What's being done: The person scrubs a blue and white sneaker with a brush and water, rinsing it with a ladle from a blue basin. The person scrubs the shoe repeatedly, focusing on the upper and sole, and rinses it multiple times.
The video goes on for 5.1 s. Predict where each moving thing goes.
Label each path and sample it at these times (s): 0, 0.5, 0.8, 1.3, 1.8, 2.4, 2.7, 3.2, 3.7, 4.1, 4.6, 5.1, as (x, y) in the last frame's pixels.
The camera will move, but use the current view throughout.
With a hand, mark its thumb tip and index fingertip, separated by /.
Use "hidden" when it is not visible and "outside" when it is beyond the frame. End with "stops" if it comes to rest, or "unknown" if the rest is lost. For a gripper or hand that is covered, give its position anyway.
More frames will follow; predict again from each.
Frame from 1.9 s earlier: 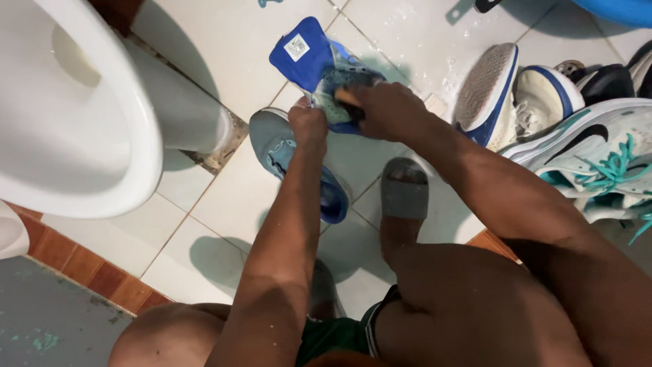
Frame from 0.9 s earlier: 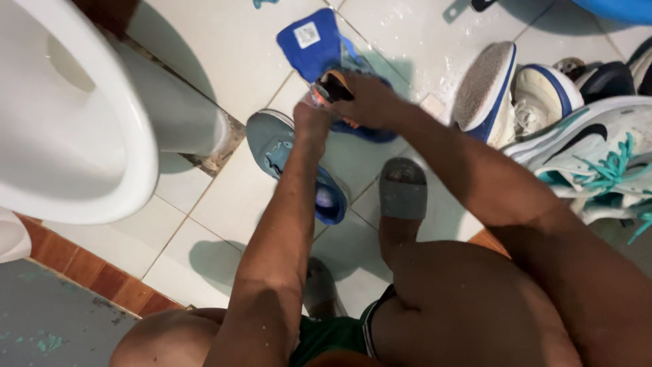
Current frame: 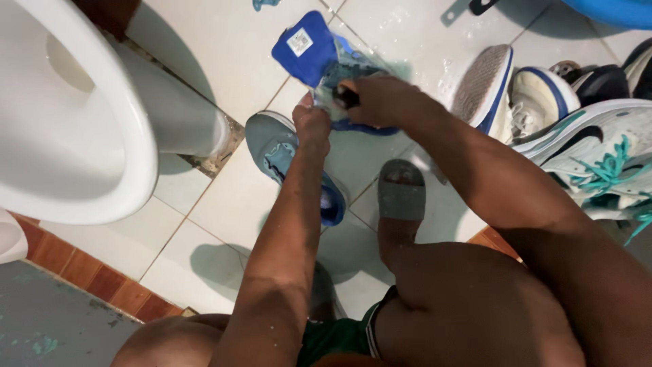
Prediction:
blue and white sneaker: (336, 80) (339, 76) (343, 71) (340, 74) (336, 70) (336, 71) (343, 90) (338, 82) (357, 81) (372, 100) (388, 115) (385, 118)
scrub brush with orange handle: (346, 95) (350, 88) (353, 86) (361, 81) (355, 95) (362, 78) (395, 102) (364, 113) (330, 99) (344, 76) (338, 83) (349, 94)
left hand: (323, 110)/(329, 90) (329, 96)/(334, 84) (330, 105)/(335, 83) (330, 104)/(327, 82) (329, 101)/(325, 80) (336, 104)/(334, 91) (332, 115)/(329, 101) (311, 75)/(298, 55) (297, 76)/(308, 71) (317, 99)/(327, 86) (343, 117)/(340, 97) (335, 104)/(338, 100)
right hand: (346, 114)/(346, 95) (351, 110)/(363, 98) (347, 103)/(367, 105) (356, 109)/(368, 99) (356, 106)/(366, 100) (360, 108)/(377, 105) (393, 113)/(402, 109) (365, 130)/(375, 114) (332, 113)/(341, 68) (333, 93)/(347, 57) (336, 96)/(341, 65) (350, 109)/(355, 76)

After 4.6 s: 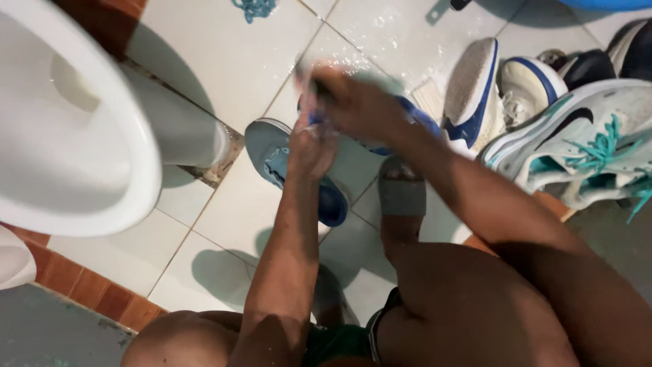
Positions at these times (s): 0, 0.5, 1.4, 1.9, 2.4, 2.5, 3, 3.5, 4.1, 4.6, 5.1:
blue and white sneaker: (375, 114) (371, 119) (332, 107) (301, 63) (280, 79) (282, 76) (314, 79) (317, 87) (269, 104) stops
scrub brush with orange handle: (322, 86) (333, 96) (342, 73) (407, 75) (376, 115) stops
black plastic ladle: (461, 3) (461, 3) (461, 3) (461, 3) (461, 3) (461, 3) outside outside outside (256, 29) (200, 29)
left hand: (330, 119)/(325, 99) (321, 106)/(324, 102) (291, 116)/(309, 103) (257, 87)/(269, 75) (315, 90)/(291, 55) (326, 104)/(306, 64) (319, 103)/(325, 87) (333, 113)/(333, 93) (313, 53)/(326, 45) (276, 62)/(242, 10) (226, 62)/(169, 25)
right hand: (321, 99)/(323, 68) (335, 112)/(338, 78) (333, 106)/(341, 61) (395, 96)/(415, 55) (409, 88)/(419, 65) (436, 58)/(446, 41) outside outside (441, 96)/(447, 59) (358, 80)/(343, 87) (299, 6)/(296, 48)

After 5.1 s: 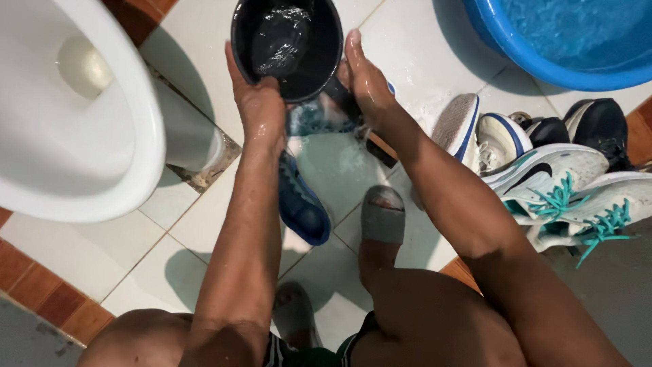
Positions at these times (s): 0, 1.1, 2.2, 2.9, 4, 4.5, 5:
blue and white sneaker: (321, 117) (353, 91) (358, 94) (377, 71) (379, 64) (375, 59) (383, 65)
black plastic ladle: (287, 46) (473, 86) (518, 147) outside outside outside outside
left hand: (280, 78)/(237, 37) (313, 121)/(305, 86) (320, 131)/(318, 115) (376, 94)/(387, 74) (368, 101)/(324, 76) (361, 56)/(349, 61) (368, 34)/(356, 53)
right hand: (351, 48)/(339, 81) (453, 147)/(461, 140) (485, 144)/(498, 138) (504, 94)/(509, 81) (593, 44)/(593, 46) (521, 58)/(521, 49) (526, 45)/(547, 8)

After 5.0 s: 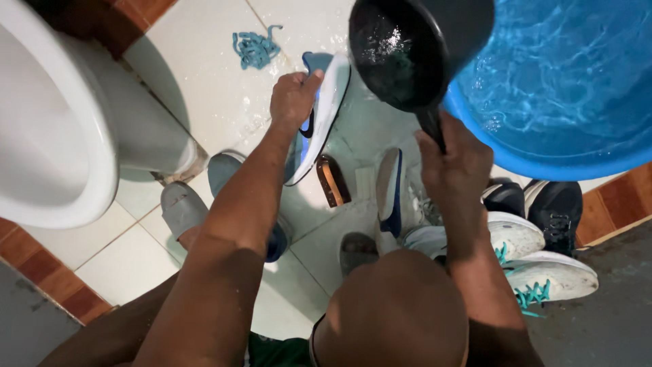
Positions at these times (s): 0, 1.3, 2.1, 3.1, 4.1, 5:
blue and white sneaker: (319, 112) (249, 97) (219, 120) (208, 133) (214, 133) (236, 153)
black plastic ladle: (416, 49) (443, 43) (343, 28) (185, 76) (192, 103) (222, 107)
left hand: (320, 73)/(309, 87) (231, 100)/(232, 80) (219, 139)/(219, 118) (168, 101)/(183, 105) (221, 147)/(221, 126) (242, 183)/(235, 164)
right hand: (422, 133)/(438, 109) (426, 163)/(431, 148) (369, 157)/(371, 148) (255, 153)/(260, 149) (265, 183)/(264, 157) (274, 175)/(274, 154)

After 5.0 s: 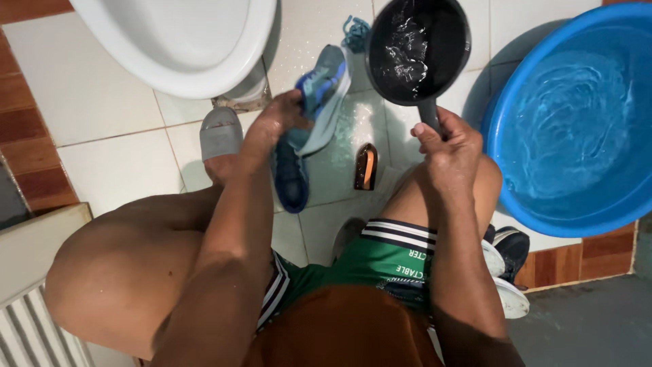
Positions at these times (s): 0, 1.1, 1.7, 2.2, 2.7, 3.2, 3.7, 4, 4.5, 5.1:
blue and white sneaker: (322, 98) (297, 100) (290, 106) (294, 107) (296, 116) (319, 90) (324, 97) (326, 98) (325, 96) (334, 88)
black plastic ladle: (418, 49) (414, 56) (367, 56) (367, 59) (333, 63) (582, 98) (560, 135) (550, 119) stops
left hand: (310, 126)/(311, 107) (285, 103)/(284, 96) (282, 103)/(276, 93) (288, 97)/(282, 88) (300, 100)/(292, 86) (313, 118)/(309, 114) (316, 126)/(315, 127) (320, 123)/(319, 122) (319, 122)/(320, 121) (328, 120)/(327, 120)
right hand: (416, 124)/(421, 109) (412, 119)/(412, 107) (388, 127)/(395, 104) (377, 121)/(373, 112) (360, 138)/(364, 116) (565, 120)/(556, 113) (502, 145)/(509, 137) (400, 171)/(406, 160) (375, 181)/(390, 159) (381, 150)/(389, 134)

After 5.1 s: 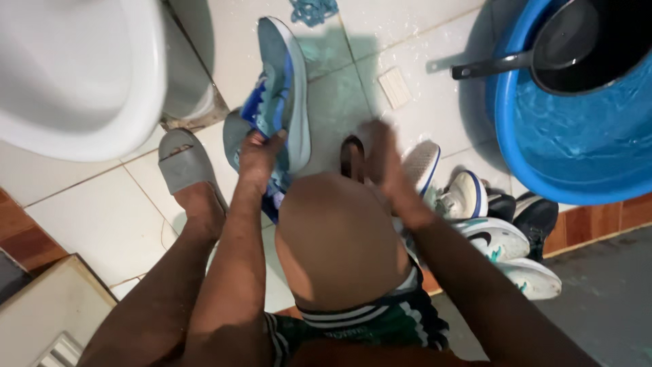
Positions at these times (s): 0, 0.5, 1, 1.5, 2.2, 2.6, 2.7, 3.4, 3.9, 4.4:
blue and white sneaker: (280, 94) (268, 99) (271, 94) (276, 92) (294, 103) (291, 101) (289, 92) (292, 96) (293, 101) (299, 97)
scrub brush with orange handle: (352, 157) (405, 102) (409, 88) (401, 81) (311, 84) (300, 104) (300, 157) (301, 134) (307, 82) (324, 56)
left hand: (283, 134)/(284, 133) (278, 131)/(276, 118) (280, 128)/(277, 118) (288, 130)/(284, 121) (276, 104)/(281, 113) (279, 109)/(282, 123) (275, 112)/(284, 124) (279, 110)/(285, 117) (283, 107)/(287, 119) (282, 97)/(281, 114)
right hand: (360, 146)/(365, 125) (390, 119)/(411, 85) (394, 106)/(417, 73) (394, 86)/(401, 69) (307, 111)/(303, 73) (295, 121)/(303, 97) (309, 161)/(300, 129) (310, 138)/(298, 111) (303, 123)/(298, 101) (318, 83)/(317, 49)

